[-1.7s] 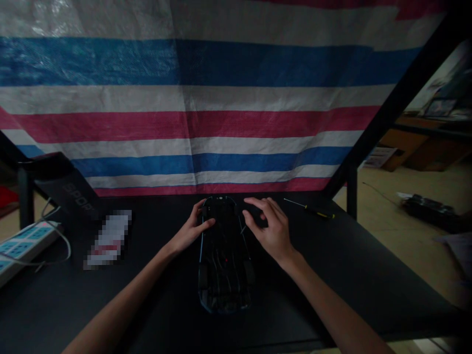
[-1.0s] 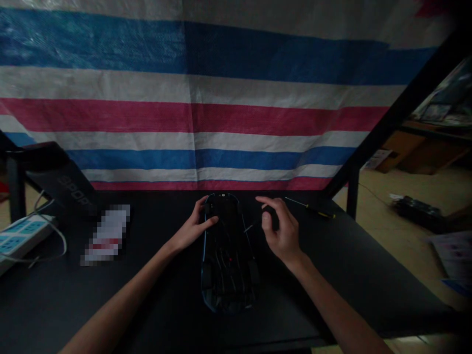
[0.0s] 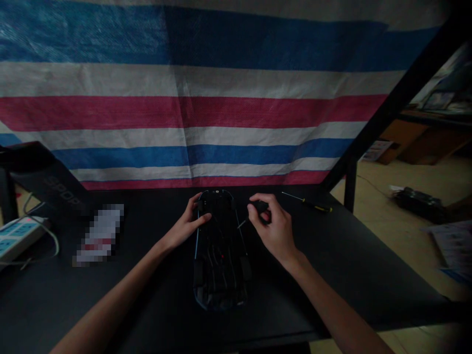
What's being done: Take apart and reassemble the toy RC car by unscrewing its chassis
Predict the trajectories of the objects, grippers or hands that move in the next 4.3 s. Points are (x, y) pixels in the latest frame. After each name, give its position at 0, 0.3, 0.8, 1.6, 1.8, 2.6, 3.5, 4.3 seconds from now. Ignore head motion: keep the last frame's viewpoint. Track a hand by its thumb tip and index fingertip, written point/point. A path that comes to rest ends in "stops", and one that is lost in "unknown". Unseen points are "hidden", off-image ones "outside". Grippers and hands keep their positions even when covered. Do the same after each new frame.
right hand: (251, 208)/(249, 201) (250, 209)/(247, 201) (252, 210)/(247, 200) (255, 209)/(247, 199) (255, 208)/(249, 200) (257, 208)/(253, 207) (255, 210)/(252, 202) (253, 213)/(250, 211)

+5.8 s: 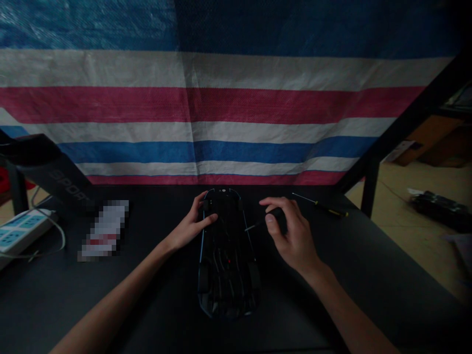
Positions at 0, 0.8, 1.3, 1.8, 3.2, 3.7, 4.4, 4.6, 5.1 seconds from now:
black and red screwdriver: (269, 217) (270, 218) (270, 218) (270, 218) (270, 216) (270, 216) (263, 209) (264, 210) (264, 216)
right hand: (266, 215)/(260, 207) (266, 216)/(262, 207) (266, 214)/(263, 205) (266, 213)/(263, 207) (268, 214)/(261, 206) (262, 215)/(257, 215) (259, 206)/(255, 200) (263, 207)/(256, 198) (260, 212)/(257, 207)

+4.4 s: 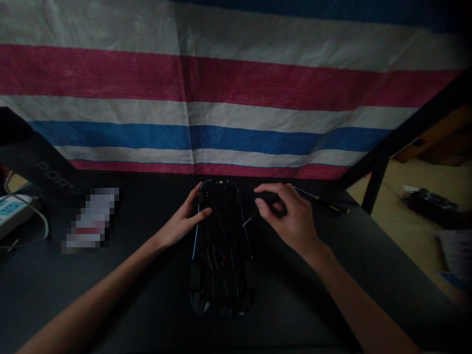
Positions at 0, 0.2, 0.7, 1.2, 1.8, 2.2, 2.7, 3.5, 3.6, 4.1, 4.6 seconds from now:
black and red screwdriver: (263, 206) (264, 206) (263, 213) (264, 211) (266, 215) stops
right hand: (259, 202)/(255, 195) (263, 203)/(256, 193) (260, 208)/(256, 202) (262, 211)/(256, 201) (260, 211)/(256, 204) (263, 209)/(257, 204) (266, 207)/(260, 206) (264, 206)/(262, 208) (264, 205)/(262, 207) (265, 209)/(258, 201) (263, 213)/(257, 207)

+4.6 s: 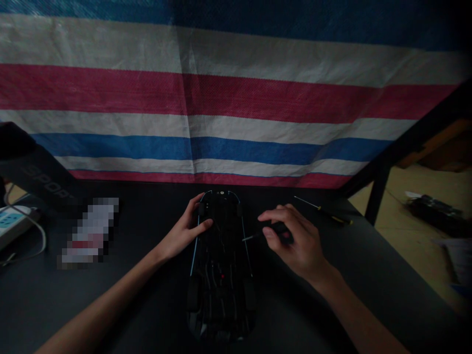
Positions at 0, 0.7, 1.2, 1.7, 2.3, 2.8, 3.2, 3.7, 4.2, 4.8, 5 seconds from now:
black and red screwdriver: (268, 231) (270, 229) (270, 227) (261, 225) (257, 222) (262, 217) (268, 216) (254, 217) stops
left hand: (211, 220)/(207, 195) (212, 219)/(208, 195) (212, 218)/(208, 195) (212, 219)/(208, 194) (218, 222)/(216, 194) (244, 253)/(244, 239) (241, 251)/(243, 242) (242, 249)/(242, 240) (244, 239)/(239, 239) (243, 239)/(238, 240) (240, 241)/(238, 243)
right hand: (265, 228)/(259, 221) (267, 223)/(262, 220) (265, 223)/(260, 216) (258, 221)/(254, 218) (253, 220)/(243, 213) (260, 223)/(253, 210) (267, 206)/(259, 198) (251, 219)/(244, 211) (248, 221)/(239, 211) stops

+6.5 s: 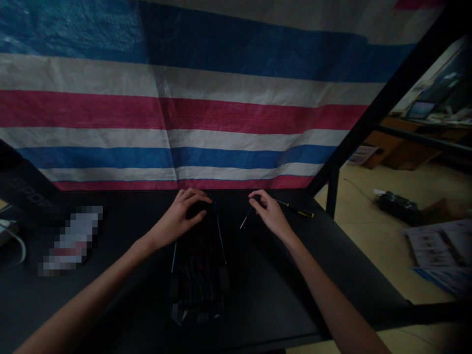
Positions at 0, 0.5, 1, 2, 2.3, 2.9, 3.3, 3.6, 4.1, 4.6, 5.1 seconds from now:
black and red screwdriver: (251, 208) (245, 200) (185, 216) (185, 221) (184, 219) (185, 217) (181, 216) (182, 217) stops
left hand: (206, 213)/(212, 205) (186, 226)/(183, 197) (188, 228)/(183, 198) (188, 227)/(186, 198) (188, 228)/(186, 198) (188, 227)/(186, 198) (188, 228)/(189, 202) (188, 229)/(187, 199) (187, 229)/(190, 202) (188, 228)/(189, 202) (187, 229)/(191, 207)
right hand: (250, 200)/(248, 198) (244, 194)/(246, 196) (174, 222)/(176, 222) (180, 223)/(175, 219) (179, 225)/(173, 220) (179, 220)/(174, 217) (177, 223)/(170, 217) (175, 223)/(169, 218) stops

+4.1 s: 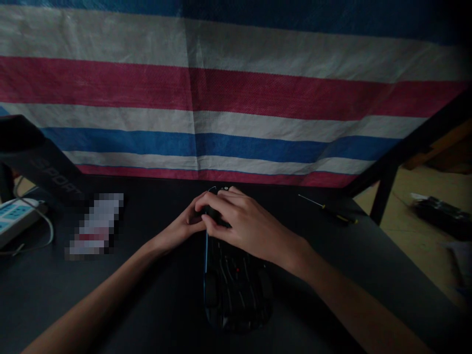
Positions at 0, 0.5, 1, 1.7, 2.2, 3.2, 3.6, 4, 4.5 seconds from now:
black and red screwdriver: (211, 213) (210, 214) (211, 217) (210, 215) (212, 213) (215, 221) (213, 225) (214, 218) (212, 216)

